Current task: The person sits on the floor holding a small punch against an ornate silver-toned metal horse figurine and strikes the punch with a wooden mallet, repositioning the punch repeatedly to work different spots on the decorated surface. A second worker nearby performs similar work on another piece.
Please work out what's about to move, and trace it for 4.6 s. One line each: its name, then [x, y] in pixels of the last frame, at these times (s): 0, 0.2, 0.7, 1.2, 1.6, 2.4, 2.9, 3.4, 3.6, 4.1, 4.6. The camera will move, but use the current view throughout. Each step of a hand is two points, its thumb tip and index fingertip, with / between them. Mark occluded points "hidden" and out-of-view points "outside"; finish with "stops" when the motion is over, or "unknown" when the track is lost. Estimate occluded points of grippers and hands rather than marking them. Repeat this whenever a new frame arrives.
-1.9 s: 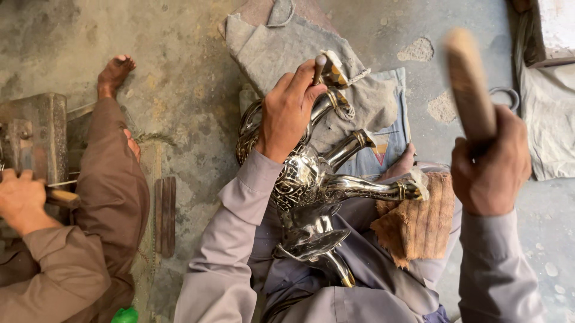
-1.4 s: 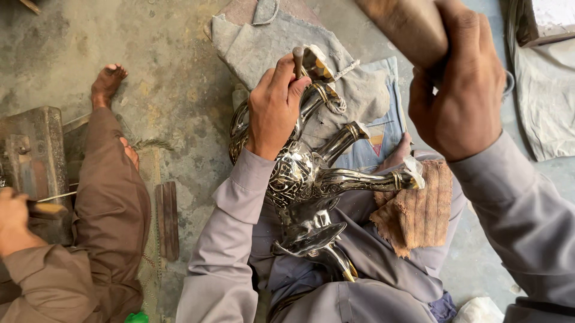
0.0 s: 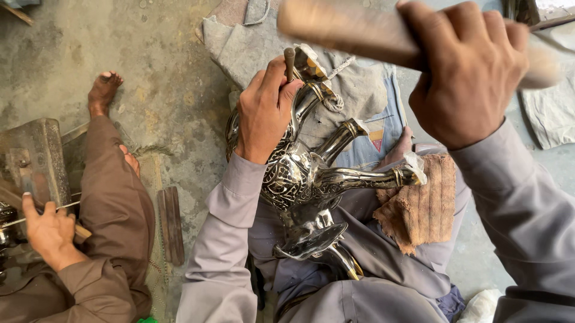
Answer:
wooden mallet stick: [415, 42] [420, 52] [420, 55] [413, 47] [418, 46] [423, 47] [424, 68] [435, 40] [428, 41] stops
small metal punch: [289, 65] [292, 73] [292, 69] [295, 66] [298, 65] [302, 66] [304, 71] [301, 64] [303, 68] [303, 71] [301, 66]
left hand: [301, 80]/[288, 57] [301, 81]/[289, 57] [302, 83]/[291, 59] [304, 83]/[296, 55] stops
right hand: [428, 59]/[414, 14] [424, 64]/[423, 11] [436, 70]/[421, 21] [430, 67]/[415, 23] [430, 70]/[419, 23] [428, 70]/[419, 29] [445, 78]/[427, 41] [421, 76]/[432, 24] [420, 69]/[430, 16] [451, 64]/[429, 36] [452, 63]/[430, 27]

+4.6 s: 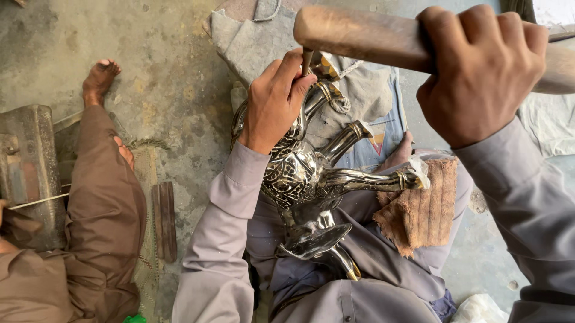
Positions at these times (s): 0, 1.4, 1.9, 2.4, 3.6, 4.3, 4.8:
wooden mallet stick: [436, 48] [420, 6] [411, 0] [435, 34] outside outside [398, 4]
small metal punch: [306, 63] [296, 44] [298, 42] [299, 45] [280, 53] [284, 52] [288, 52]
left hand: [316, 75]/[305, 53] [307, 60]/[295, 34] [309, 61]/[296, 33] [306, 60]/[294, 40] [296, 72]/[278, 55] [299, 74]/[281, 55] [299, 76]/[283, 53]
right hand: [459, 67]/[441, 29] [420, 19]/outside [428, 16]/outside [434, 31]/[423, 5] [394, 7]/outside [397, 10]/outside [407, 19]/outside

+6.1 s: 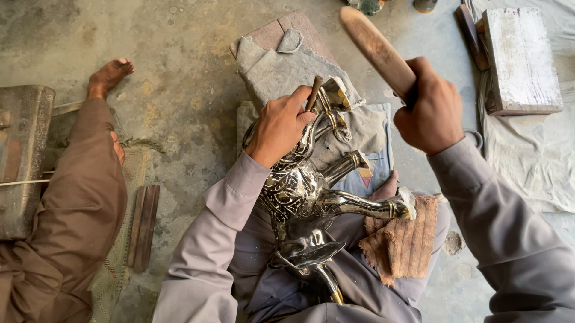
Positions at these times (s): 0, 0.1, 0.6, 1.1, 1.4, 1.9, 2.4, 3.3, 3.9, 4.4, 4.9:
wooden mallet stick: [397, 74] [411, 95] [406, 86] [399, 68] [409, 94] [412, 93] [397, 93] [400, 103] [400, 109] [395, 103] [399, 87]
small metal punch: [314, 94] [314, 96] [311, 96] [311, 95] [312, 98] [311, 99] [289, 100] [306, 113] [304, 115] [303, 115] [298, 120]
left hand: [315, 115]/[309, 95] [314, 117]/[310, 95] [313, 115]/[306, 95] [313, 117]/[307, 96] [313, 118]/[308, 98] [312, 122]/[310, 101] [298, 121]/[292, 107] [308, 129]/[299, 114] [307, 131]/[298, 117] [306, 133]/[299, 117] [303, 139]/[296, 121]
right hand: [413, 102]/[402, 78] [413, 101]/[402, 78] [407, 92]/[402, 67] [408, 97]/[402, 74] [406, 96]/[404, 76] [411, 100]/[403, 80] [410, 105]/[400, 79] [403, 100]/[395, 83] [392, 115]/[395, 94] [396, 109]/[397, 99] [395, 118]/[390, 93]

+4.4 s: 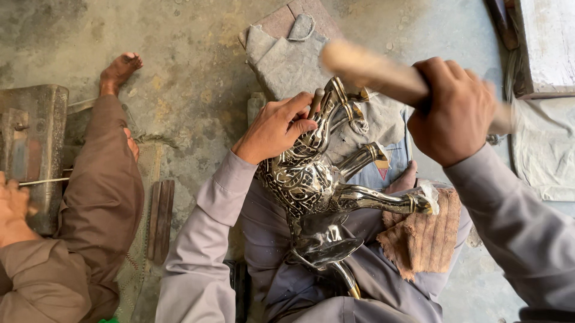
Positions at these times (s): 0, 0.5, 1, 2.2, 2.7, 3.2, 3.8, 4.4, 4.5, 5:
wooden mallet stick: [415, 87] [419, 70] [412, 91] [392, 68] [372, 166] [368, 139] [352, 173] [344, 155] [347, 148] [359, 85]
small metal punch: [315, 104] [310, 109] [309, 108] [305, 101] [237, 125] [239, 213] [258, 224] [320, 234] [326, 235] [333, 237]
left hand: [319, 123]/[311, 106] [316, 129]/[307, 110] [316, 128]/[307, 110] [311, 121]/[304, 106] [260, 131]/[250, 121] [255, 214]/[243, 207] [276, 230]/[267, 221] [328, 246]/[317, 229] [331, 246]/[319, 228] [337, 249]/[325, 228]
right hand: [416, 93]/[416, 82] [415, 104]/[410, 77] [415, 93]/[416, 81] [402, 89]/[399, 71] [380, 145]/[368, 128] [355, 148]/[350, 139] [338, 186]/[329, 179] [325, 162]/[320, 157] [319, 152]/[322, 154] [329, 107]/[330, 106]

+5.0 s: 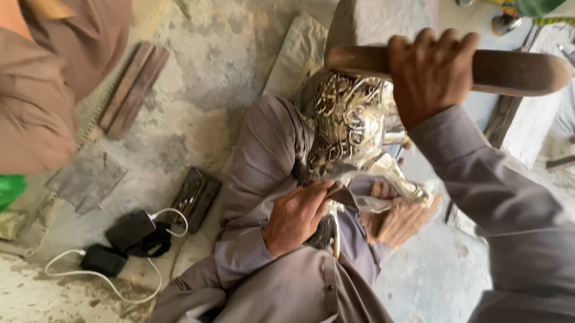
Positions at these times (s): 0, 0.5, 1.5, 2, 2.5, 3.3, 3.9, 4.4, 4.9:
wooden mallet stick: [440, 66] [415, 147] [385, 157] [452, 182] [421, 224] [471, 174] [527, 107] [533, 91] [519, 111]
small metal punch: [331, 190] [329, 189] [316, 187] [305, 170] [322, 103] [395, 68] [396, 67] [397, 69] [384, 77]
left hand: [328, 202]/[329, 180] [324, 202]/[326, 180] [315, 200]/[314, 179] [305, 185]/[305, 170] [333, 120]/[329, 106] [402, 80]/[403, 63] [401, 81]/[402, 63] [402, 81]/[401, 66] [395, 83]/[397, 67]
right hand: [395, 71]/[399, 70] [420, 128]/[409, 114] [399, 162]/[394, 145] [438, 194]/[456, 182] [409, 212]/[412, 215] [443, 195]/[468, 180] [525, 115]/[546, 81] [516, 116]/[534, 85] [505, 103]/[529, 86]

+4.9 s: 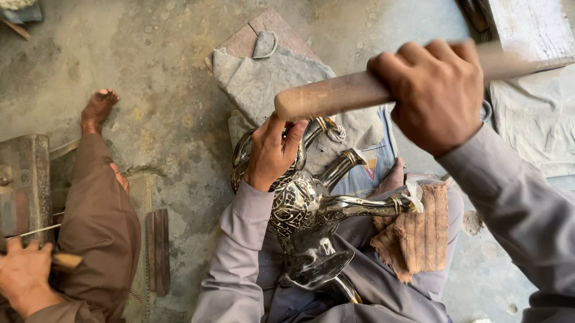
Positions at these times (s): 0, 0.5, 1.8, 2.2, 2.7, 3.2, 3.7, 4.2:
wooden mallet stick: [400, 81] [413, 83] [413, 83] [385, 84] [411, 94] [389, 91] [392, 91] [395, 107]
left hand: [302, 122]/[295, 109] [304, 121]/[296, 108] [304, 128]/[294, 113] [302, 126]/[293, 114] [303, 135]/[294, 121] [303, 133]/[294, 120] [305, 135]/[297, 122] [306, 139]/[299, 123]
right hand: [385, 82]/[383, 60] [403, 89]/[388, 69] [408, 109]/[397, 77] [420, 102]/[402, 84] [418, 110]/[400, 89] [410, 98]/[393, 89] [401, 105]/[392, 91] [409, 112]/[402, 108]

